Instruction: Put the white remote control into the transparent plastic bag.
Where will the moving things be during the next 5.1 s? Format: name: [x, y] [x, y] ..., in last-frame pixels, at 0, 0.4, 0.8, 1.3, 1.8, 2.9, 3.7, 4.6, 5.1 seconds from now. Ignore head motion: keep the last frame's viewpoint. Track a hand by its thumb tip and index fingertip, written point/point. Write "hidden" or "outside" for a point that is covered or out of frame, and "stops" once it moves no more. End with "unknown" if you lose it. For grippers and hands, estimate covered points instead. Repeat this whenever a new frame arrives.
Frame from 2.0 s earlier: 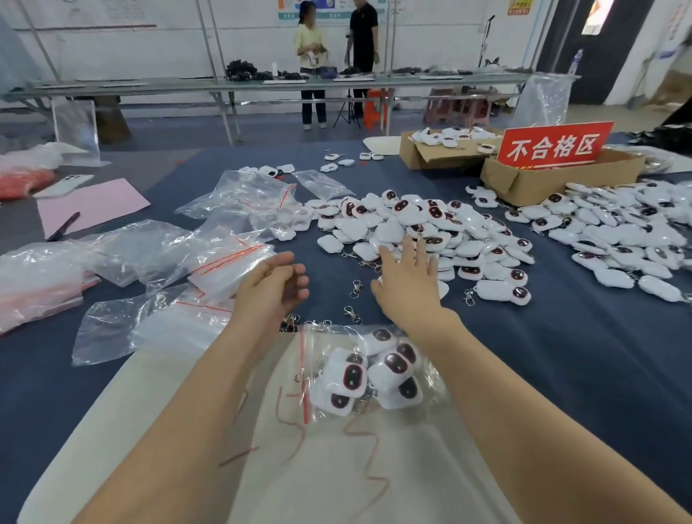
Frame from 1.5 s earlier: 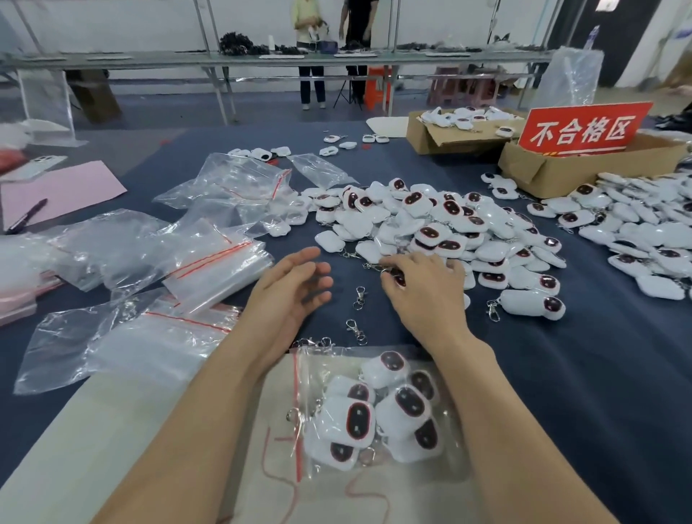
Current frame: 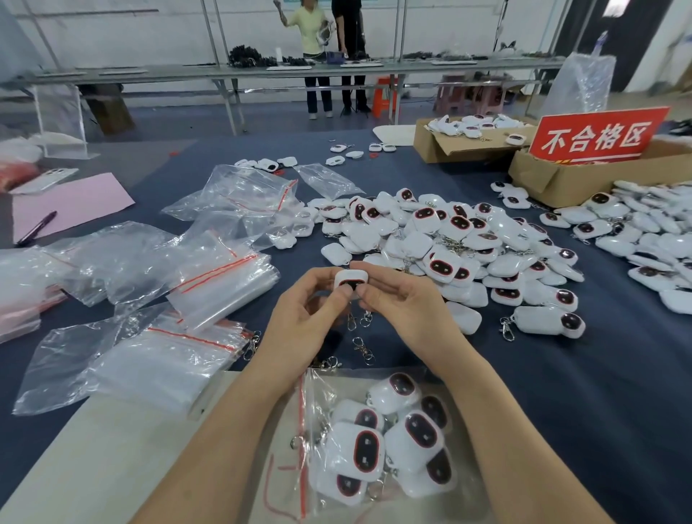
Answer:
right hand: [360, 291]/[353, 265] [360, 292]/[351, 263] [359, 291]/[351, 264] [359, 286]/[351, 262] [357, 292]/[349, 268] [352, 286]/[350, 267] [351, 288]/[355, 275] [365, 272]/[355, 276] [357, 290]/[356, 284]

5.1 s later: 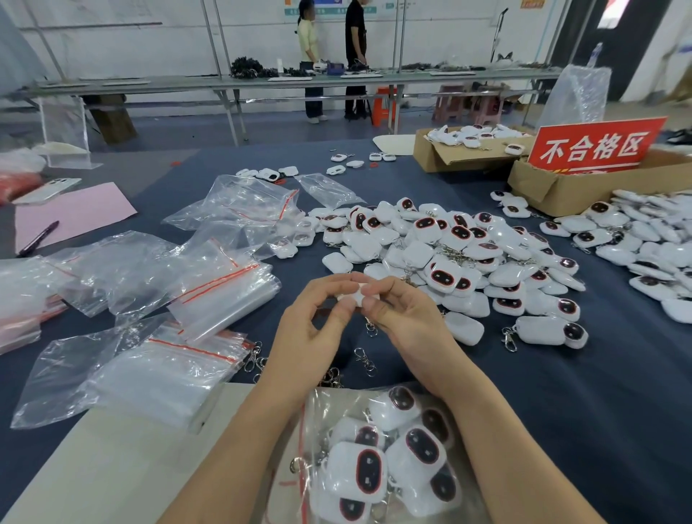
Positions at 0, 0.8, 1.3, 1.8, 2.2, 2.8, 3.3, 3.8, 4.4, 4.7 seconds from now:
white remote control with keychain: [355, 296] [354, 300] [322, 299] [271, 429] [350, 417] [365, 406] stops
white remote control with keychain: hidden hidden hidden hidden hidden hidden hidden [412, 280] [360, 292] [357, 296]
left hand: [351, 299]/[361, 284] [351, 304]/[355, 293] [308, 293]/[315, 280] [252, 432]/[268, 419] [314, 420]/[326, 447] [241, 385]/[276, 376] [301, 289]/[307, 276] [312, 289]/[319, 276] [355, 301]/[360, 294] [358, 301]/[354, 304]
right hand: [359, 301]/[358, 294] [357, 304]/[363, 299] [364, 289]/[352, 275] [326, 382]/[298, 410] [320, 379]/[301, 408] [383, 312]/[354, 300] [423, 295]/[418, 278] [400, 278]/[391, 266] [373, 284]/[360, 265] [364, 292]/[354, 274]

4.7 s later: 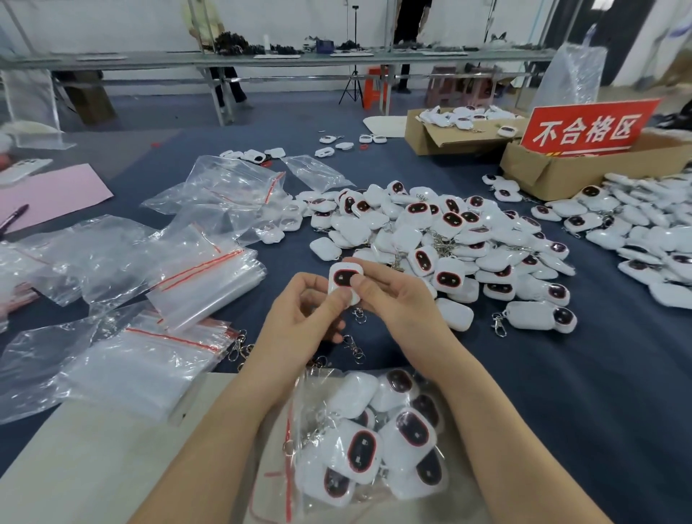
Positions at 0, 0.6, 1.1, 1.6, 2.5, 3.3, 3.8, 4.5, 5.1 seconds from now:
left hand: [346, 287]/[341, 291] [333, 284]/[347, 280] [336, 281]/[352, 272] [346, 299]/[352, 275] [342, 295]/[351, 269] [341, 289]/[340, 279] [345, 293]/[340, 280] [353, 290]/[347, 266] [340, 283]/[350, 284]
right hand: [352, 278]/[342, 259] [350, 295]/[336, 272] [355, 290]/[342, 270] [355, 288]/[345, 269] [347, 298]/[336, 271] [351, 286]/[352, 278] [350, 289]/[348, 271] [357, 274]/[347, 264] [361, 275]/[347, 275]

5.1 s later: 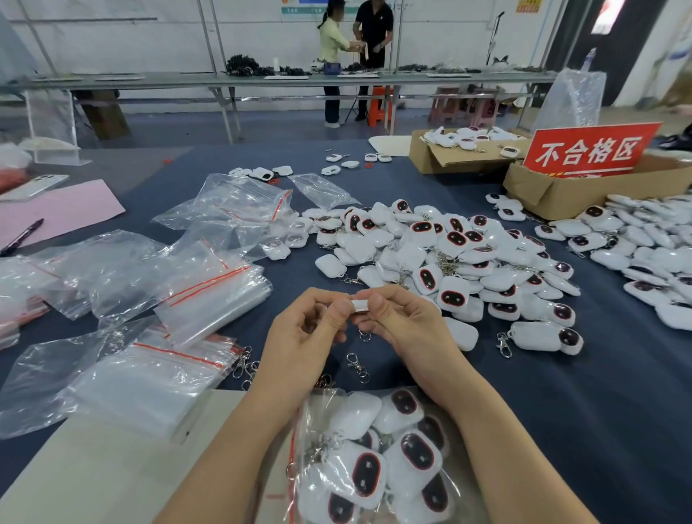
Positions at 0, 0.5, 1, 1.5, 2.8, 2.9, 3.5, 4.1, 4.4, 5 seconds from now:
white remote control with keychain: [359, 306] [348, 300] [350, 307] [349, 306] [348, 302] [343, 304] [267, 433] [269, 447] [283, 436] [305, 434]
transparent zip bag of remotes: [375, 458] [375, 458] [375, 458] [375, 458] [375, 458] [375, 458] [375, 458] [375, 458] [394, 468] [389, 469]
left hand: [346, 302]/[355, 302] [345, 304]/[343, 281] [353, 315]/[342, 309] [349, 311]/[346, 304] [351, 304]/[347, 295] [344, 301]/[343, 292] [250, 417]/[256, 412] [253, 429]/[262, 425] [267, 429]/[285, 421] [288, 431]/[300, 426]
right hand: [366, 294]/[352, 293] [357, 309]/[356, 278] [356, 306]/[361, 291] [354, 307]/[358, 301] [358, 299]/[351, 293] [357, 295]/[347, 281] [322, 336]/[302, 334] [343, 328]/[317, 334] [318, 391]/[282, 395] [305, 398]/[292, 399]

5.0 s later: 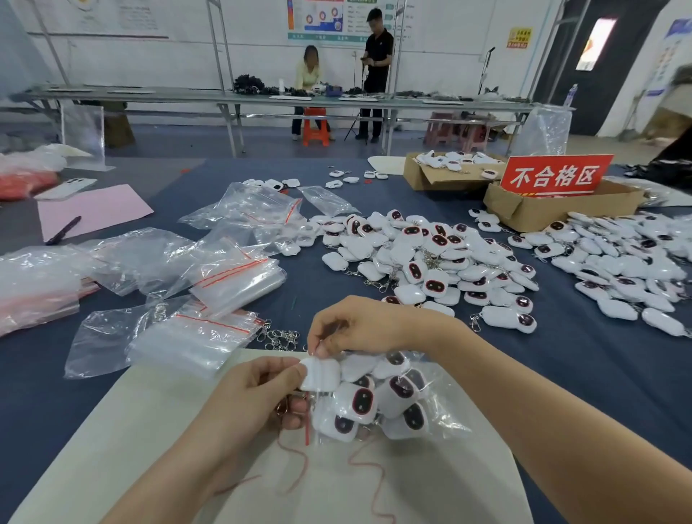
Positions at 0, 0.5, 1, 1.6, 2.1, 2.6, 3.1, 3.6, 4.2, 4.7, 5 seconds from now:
white remote control with keychain: [319, 374] [304, 363] [296, 370] [300, 372] [334, 365] [368, 378] stops
white remote control with keychain: [414, 271] [414, 271] [414, 271] [414, 271] [414, 271] [414, 271] [389, 275] [363, 279] [351, 283] stops
left hand: [305, 372]/[314, 372] [293, 361]/[301, 375] [287, 366]/[287, 373] [289, 366]/[292, 373] [313, 364]/[326, 371] [271, 362]/[303, 353] [298, 305]/[314, 294] [357, 276]/[355, 268] [349, 281]/[354, 273] stops
right hand: [318, 351]/[309, 349] [322, 344]/[313, 344] [377, 363]/[357, 338] [386, 341]/[369, 327] [323, 339]/[315, 339] [333, 311]/[320, 313] [394, 296]/[396, 284] [356, 247]/[359, 257] [357, 285]/[354, 260] [353, 279]/[348, 261] [353, 280]/[347, 264]

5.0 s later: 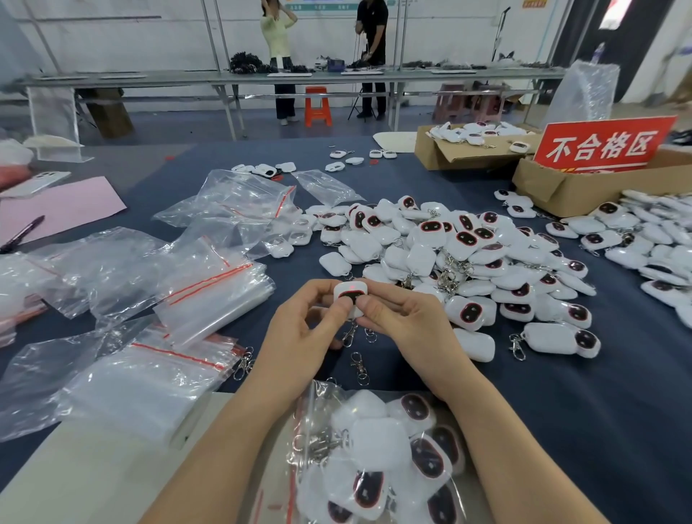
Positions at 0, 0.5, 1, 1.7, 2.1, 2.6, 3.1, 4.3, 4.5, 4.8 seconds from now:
left hand: [349, 297]/[356, 290] [348, 297]/[357, 284] [356, 306]/[360, 285] [350, 304]/[352, 287] [356, 305]/[349, 280] [351, 299]/[355, 282] [348, 305]/[343, 280] [346, 301]/[348, 286] [340, 304]/[342, 291] [340, 305]/[342, 294]
right hand: [356, 296]/[346, 277] [357, 295]/[350, 273] [358, 295]/[351, 277] [355, 297]/[352, 274] [360, 301]/[355, 288] [360, 300]/[361, 284] [356, 305]/[357, 267] [367, 298]/[365, 288] [365, 301]/[362, 297] [363, 297]/[361, 294]

